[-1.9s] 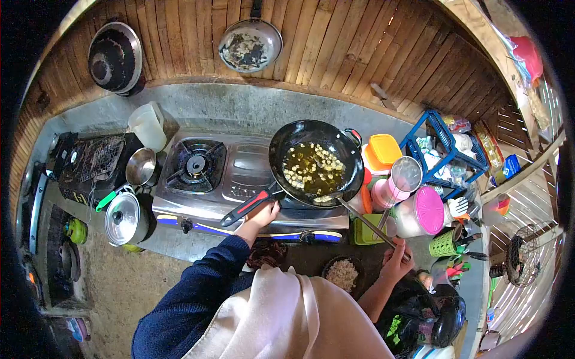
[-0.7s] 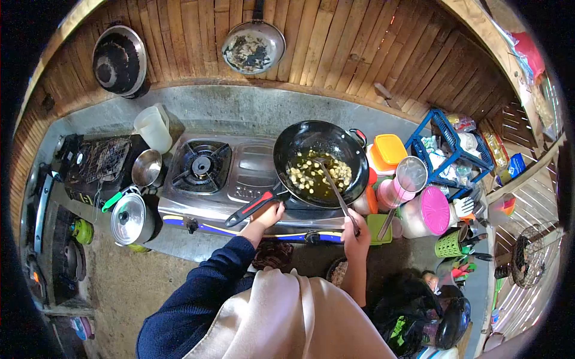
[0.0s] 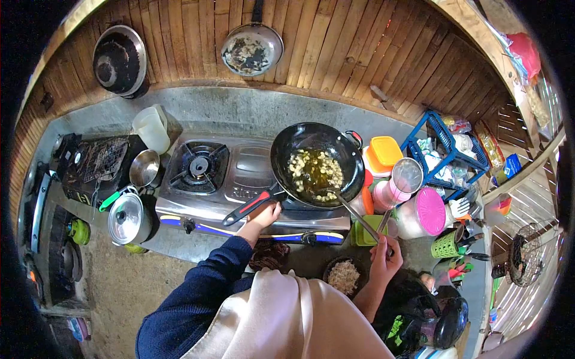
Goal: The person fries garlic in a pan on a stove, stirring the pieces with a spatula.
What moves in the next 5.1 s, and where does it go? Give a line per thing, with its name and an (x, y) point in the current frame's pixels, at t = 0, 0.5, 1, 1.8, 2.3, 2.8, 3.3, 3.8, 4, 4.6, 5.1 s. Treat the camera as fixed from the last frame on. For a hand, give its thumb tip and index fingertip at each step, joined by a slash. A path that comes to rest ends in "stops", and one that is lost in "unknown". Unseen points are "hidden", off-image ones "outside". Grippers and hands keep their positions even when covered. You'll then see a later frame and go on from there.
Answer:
long metal spatula: (354, 214) (346, 193) (338, 193) (351, 211) (329, 192) (336, 192) (353, 205) (344, 186) (339, 185) (352, 198) (359, 201)
right hand: (382, 239)/(380, 237) (351, 219)/(354, 207) (343, 216)/(345, 205) (381, 235)/(378, 232) (341, 222)/(344, 208) (349, 224)/(349, 213) (376, 230)/(377, 223) (355, 216)/(357, 206) (347, 214)/(351, 204) (370, 225)/(371, 217) (387, 228)/(385, 221)

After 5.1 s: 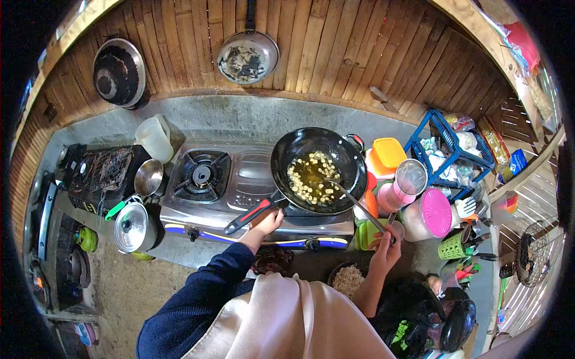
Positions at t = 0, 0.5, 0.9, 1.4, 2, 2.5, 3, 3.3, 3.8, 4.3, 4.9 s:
long metal spatula: (359, 206) (330, 195) (337, 204) (347, 222) (328, 196) (342, 203) (355, 222) (351, 211) (336, 195) (358, 214) (348, 216)
right hand: (388, 233)/(387, 226) (333, 228)/(339, 213) (350, 235)/(352, 225) (377, 243)/(373, 241) (343, 228)/(344, 220) (362, 232)/(363, 225) (381, 245)/(378, 242) (371, 237)/(370, 234) (341, 227)/(345, 215) (379, 239)/(378, 234) (372, 242)/(370, 239)

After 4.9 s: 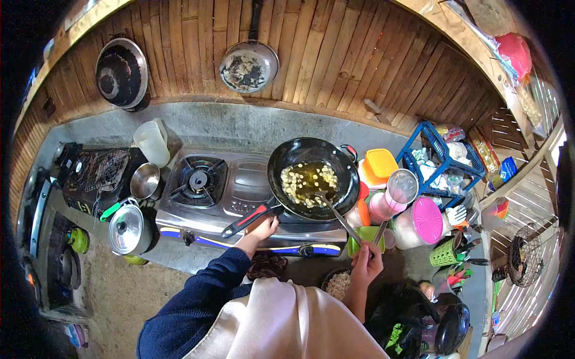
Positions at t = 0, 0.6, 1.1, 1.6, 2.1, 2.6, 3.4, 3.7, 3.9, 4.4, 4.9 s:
long metal spatula: (342, 221) (324, 203) (341, 217) (342, 222) (325, 200) (337, 209) (350, 217) (348, 207) (342, 202) (338, 204) (349, 222)
right hand: (366, 246)/(363, 243) (329, 238)/(332, 226) (360, 245)/(361, 235) (367, 247)/(365, 240) (339, 231)/(342, 220) (353, 239)/(354, 228) (383, 243)/(379, 236) (371, 235)/(370, 226) (356, 231)/(358, 221) (354, 234)/(356, 225) (383, 246)/(380, 241)

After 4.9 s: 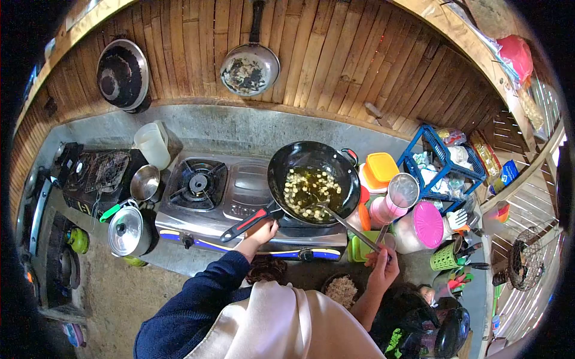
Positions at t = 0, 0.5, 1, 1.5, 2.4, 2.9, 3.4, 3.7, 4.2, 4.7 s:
long metal spatula: (349, 227) (339, 220) (328, 203) (345, 214) (351, 218) (333, 203) (341, 217) (350, 227) (335, 205) (324, 199)
right hand: (383, 251)/(380, 246) (368, 247)/(366, 240) (345, 233)/(346, 223) (368, 241)/(368, 233) (379, 245)/(378, 239) (342, 235)/(346, 225) (360, 244)/(361, 237) (381, 248)/(380, 245) (358, 235)/(360, 228) (330, 232)/(335, 223)

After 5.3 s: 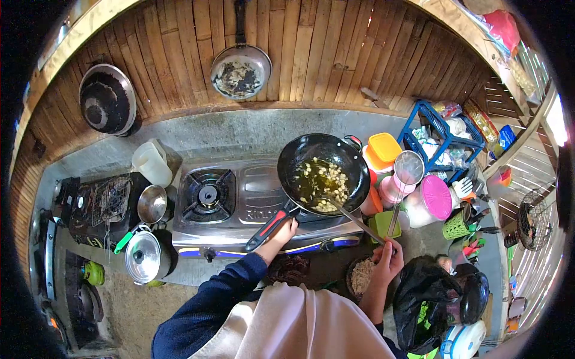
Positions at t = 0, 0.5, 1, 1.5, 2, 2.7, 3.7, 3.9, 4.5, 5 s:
long metal spatula: (354, 219) (355, 209) (340, 194) (353, 211) (360, 219) (337, 199) (371, 225) (369, 223) (343, 200) (352, 207)
right hand: (388, 243)/(386, 239) (375, 235)/(375, 228) (353, 223)/(356, 213) (382, 236)/(379, 230) (389, 242)/(388, 236) (346, 228)/(350, 217) (403, 247)/(401, 240) (399, 246)/(397, 239) (353, 231)/(356, 222) (369, 234)/(370, 225)

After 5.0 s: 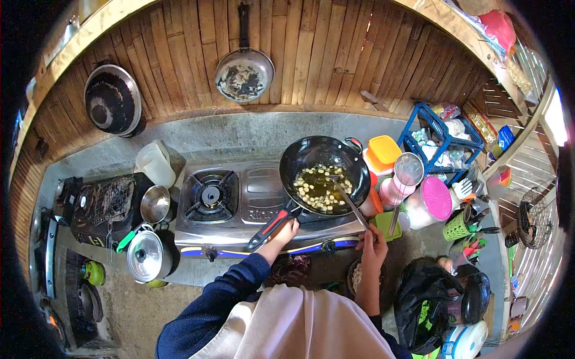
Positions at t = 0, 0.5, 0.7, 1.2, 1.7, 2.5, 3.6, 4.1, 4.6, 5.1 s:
long metal spatula: (352, 206) (364, 214) (361, 211) (346, 201) (366, 211) (355, 208) (364, 215) (356, 207) (340, 202) (357, 212)
right hand: (369, 232)/(370, 224) (391, 236)/(390, 233) (385, 233)/(383, 230) (354, 229)/(358, 219) (382, 233)/(384, 225) (360, 236)/(364, 227) (383, 238)/(383, 231) (374, 234)/(374, 228) (344, 235)/(349, 224) (379, 233)/(379, 226)

